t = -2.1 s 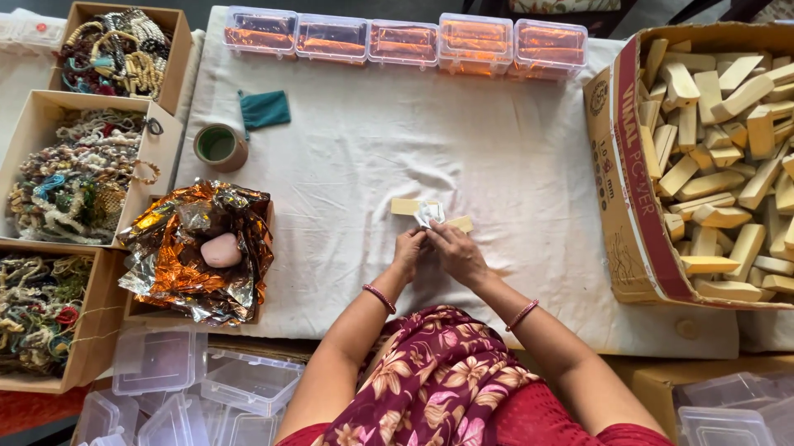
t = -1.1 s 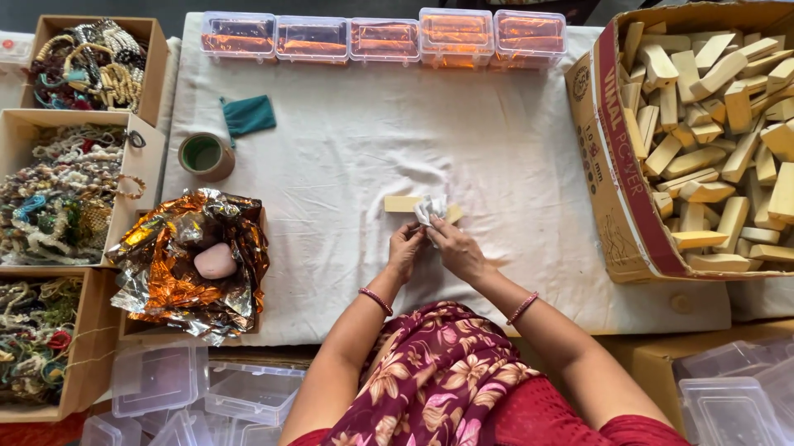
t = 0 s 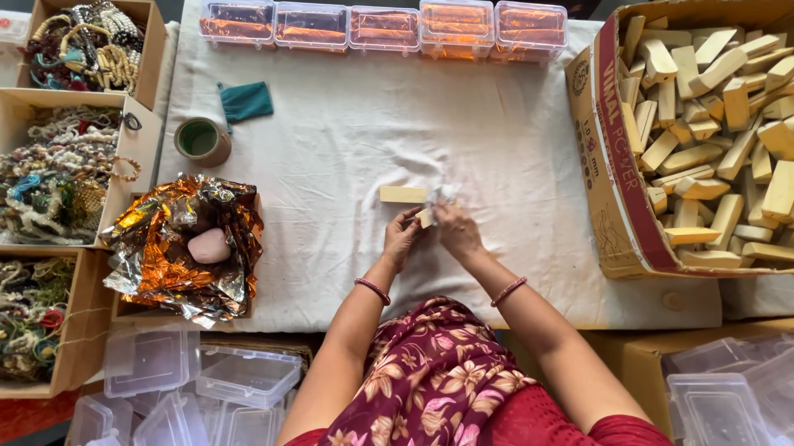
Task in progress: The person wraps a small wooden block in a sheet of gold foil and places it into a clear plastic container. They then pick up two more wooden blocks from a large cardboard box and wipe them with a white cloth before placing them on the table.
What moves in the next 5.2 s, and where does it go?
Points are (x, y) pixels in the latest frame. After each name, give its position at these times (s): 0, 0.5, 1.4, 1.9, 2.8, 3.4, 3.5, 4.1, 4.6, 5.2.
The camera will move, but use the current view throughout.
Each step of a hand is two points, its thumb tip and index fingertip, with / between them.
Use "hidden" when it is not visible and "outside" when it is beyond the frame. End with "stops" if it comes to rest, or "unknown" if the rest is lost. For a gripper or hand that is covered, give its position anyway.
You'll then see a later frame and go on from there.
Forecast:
white cloth: (444, 196) (454, 187) (443, 200) (432, 199) (443, 197) (429, 206) (427, 202) (436, 201) (451, 208) (439, 198)
pale wooden block: (429, 216) (437, 210) (435, 211) (451, 207) (445, 213) (451, 209) (451, 208) (455, 208) (447, 216) (460, 209)
right hand: (439, 211)/(434, 203) (447, 203)/(447, 205) (442, 213)/(437, 196) (431, 223)/(426, 219) (440, 217)/(435, 208) (444, 221)/(425, 204) (442, 223)/(426, 212) (433, 222)/(426, 215) (456, 213)/(450, 205) (448, 226)/(436, 215)

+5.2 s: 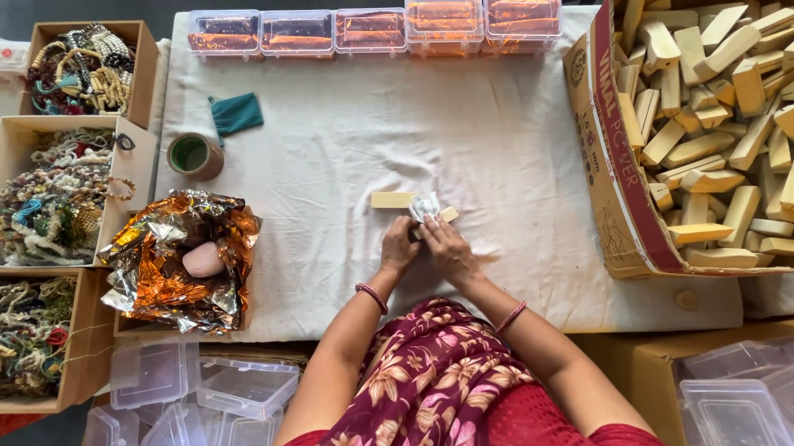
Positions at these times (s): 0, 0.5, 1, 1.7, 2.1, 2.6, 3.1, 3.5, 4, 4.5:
white cloth: (426, 207) (442, 211) (451, 212) (453, 201) (446, 200) (431, 225) (425, 213) (474, 219) (469, 213) (455, 226)
pale wooden block: (442, 218) (429, 232) (429, 229) (449, 250) (484, 226) (484, 226) (484, 226) (469, 235) (459, 222) (444, 215)
pale wooden block: (393, 199) (393, 199) (393, 199) (393, 199) (420, 224) (416, 239) (409, 235) (412, 228) (428, 220) (437, 213)
left hand: (420, 235)/(414, 225) (425, 231)/(429, 232) (415, 229)/(427, 226) (417, 230)/(418, 226) (415, 239)/(415, 216) (415, 222)/(422, 224) (407, 210)/(413, 226) (408, 209)/(412, 224) (434, 214)/(425, 217) (439, 226)/(435, 215)
right hand: (436, 235)/(423, 224) (449, 221)/(438, 206) (452, 222)/(446, 211) (456, 233)/(451, 214) (460, 217)/(452, 210) (429, 229)/(424, 218) (417, 237)/(411, 229) (482, 223)/(480, 216) (464, 219)/(476, 214) (442, 222)/(455, 207)

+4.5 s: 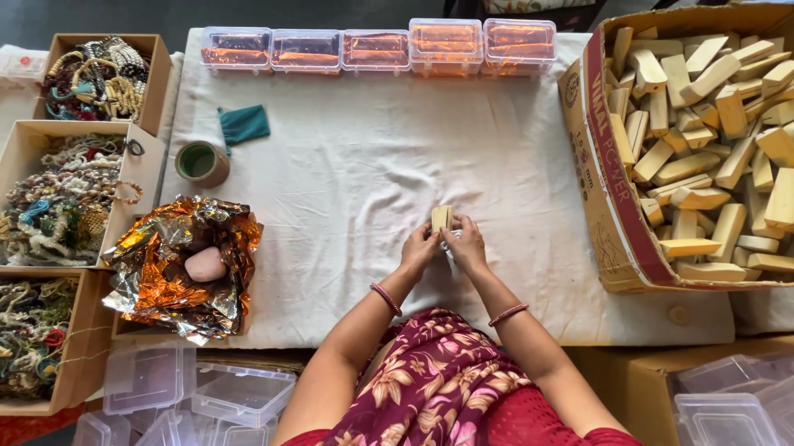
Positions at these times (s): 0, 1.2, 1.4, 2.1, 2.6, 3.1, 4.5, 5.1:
white cloth: (454, 233) (423, 227) (423, 228) (419, 237) (435, 217) (415, 224) (448, 213) (424, 222)
pale wooden block: (445, 221) (423, 214) (416, 245) (416, 239) (416, 235) hidden (413, 236) (398, 228)
pale wooden block: (437, 221) (421, 213) (414, 244) (415, 237) (415, 231) hidden (412, 230) (395, 229)
left hand: (439, 232)/(435, 223) (411, 222)/(425, 226) (409, 228)/(423, 232) (413, 231)/(427, 229) (419, 252)/(398, 214) (408, 254)/(393, 211) (412, 251)/(389, 207) (388, 212)/(396, 200)
right hand: (442, 229)/(455, 214) (412, 237)/(416, 221) (420, 226)/(423, 205) (422, 244)/(422, 223) (434, 225)/(429, 212) (421, 238)/(416, 219) (428, 235)/(437, 214) (422, 238)/(418, 227)

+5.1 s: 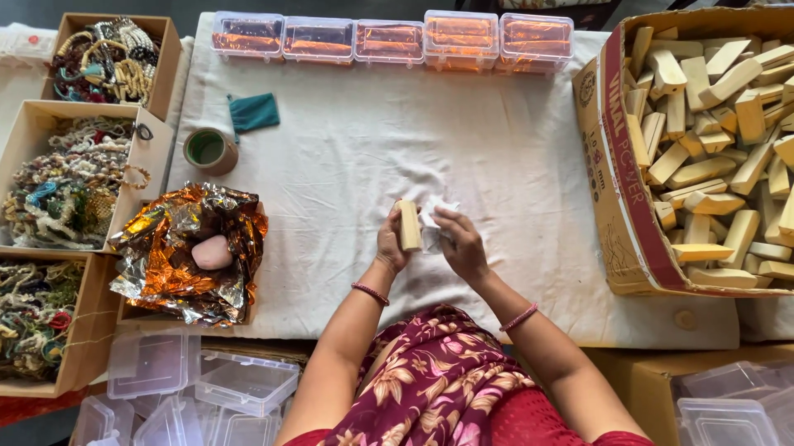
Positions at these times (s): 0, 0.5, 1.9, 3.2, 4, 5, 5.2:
white cloth: (435, 219) (421, 238) (410, 234) (423, 217) (437, 198) (433, 211) (440, 205)
pale wooden block: (411, 225) (435, 213) (437, 215) (446, 219) (430, 230) (433, 238) (434, 240)
pale wooden block: (404, 224) (430, 210) (433, 211) (442, 213) (426, 229) (428, 237) (429, 239)
left hand: (398, 208)/(406, 196) (407, 221)/(425, 222) (414, 222)/(424, 219) (411, 242)/(393, 204) (420, 205)/(430, 193) (424, 198)/(442, 190) (436, 212)/(447, 206)
right hand: (433, 236)/(429, 224) (409, 257)/(406, 226) (419, 239)/(414, 232) (422, 238)/(404, 226) (437, 206)/(438, 180) (429, 218)/(424, 195) (448, 187)/(444, 189)

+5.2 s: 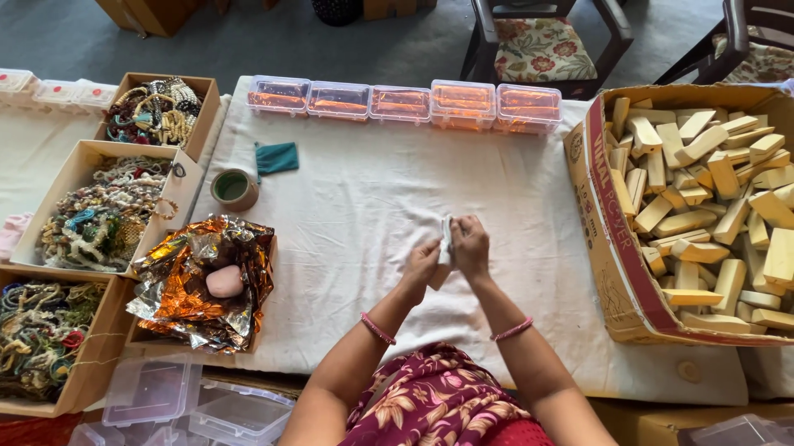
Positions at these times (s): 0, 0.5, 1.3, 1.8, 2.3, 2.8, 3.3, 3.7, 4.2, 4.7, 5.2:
white cloth: (447, 239) (437, 251) (467, 231) (466, 238) (475, 244) (465, 237) (434, 236) (464, 252) (428, 265) (431, 262) (437, 258)
pale wooden block: (440, 271) (441, 267) (441, 261) (444, 257) (440, 260) (445, 258) (435, 256) (427, 254) (427, 262) (427, 270) (426, 278)
pale wooden block: (435, 270) (436, 265) (436, 257) (439, 253) (435, 256) (441, 252) (429, 254) (420, 255) (421, 262) (421, 268) (422, 274)
left hand: (442, 244)/(453, 240) (448, 257)/(446, 267) (442, 243)/(451, 231) (437, 236)/(448, 234) (438, 242)/(447, 235) (450, 266)/(438, 226) (422, 269)/(416, 233) (423, 245)/(409, 230) (425, 255)/(434, 256) (425, 251)/(435, 253) (428, 257)/(433, 260)
right hand: (454, 221)/(450, 224) (446, 230)/(443, 233) (476, 217)/(478, 205) (475, 217)/(473, 208) (477, 224)/(481, 217) (460, 227)/(472, 222) (427, 258)/(418, 247) (458, 258)/(458, 238) (426, 263)/(427, 240) (421, 272)/(420, 247) (433, 251)/(434, 245)

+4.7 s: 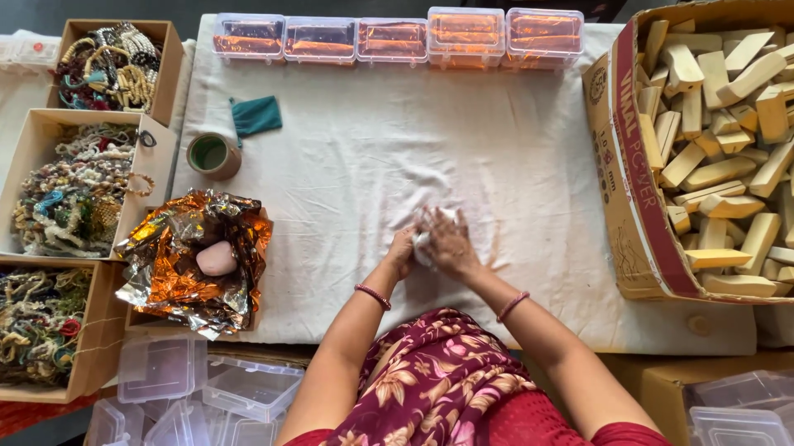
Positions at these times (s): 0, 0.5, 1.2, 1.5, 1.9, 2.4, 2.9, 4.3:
white cloth: (428, 234) (435, 227) (417, 241) (427, 248) (429, 228) (440, 205) (425, 214) (424, 218)
pale wooden block: (424, 242) (424, 248) (440, 221) (430, 231) (440, 218) (426, 235) hidden (412, 238)
pale wooden block: (418, 240) (419, 245) (437, 217) (425, 227) (434, 215) (420, 231) hidden (408, 232)
left hand: (422, 221)/(432, 223) (425, 227)/(430, 230) (416, 222)/(428, 220) (420, 223)/(429, 217) (415, 220)/(426, 222) (416, 221)/(425, 218) (418, 219)/(426, 224) (417, 248)/(394, 208)
right hand: (418, 246)/(416, 218) (430, 221)/(431, 213) (418, 236)/(419, 231) (435, 211)/(435, 201) (408, 262)/(410, 236) (458, 212)/(453, 202) (412, 252)/(414, 219) (420, 236)/(409, 221)

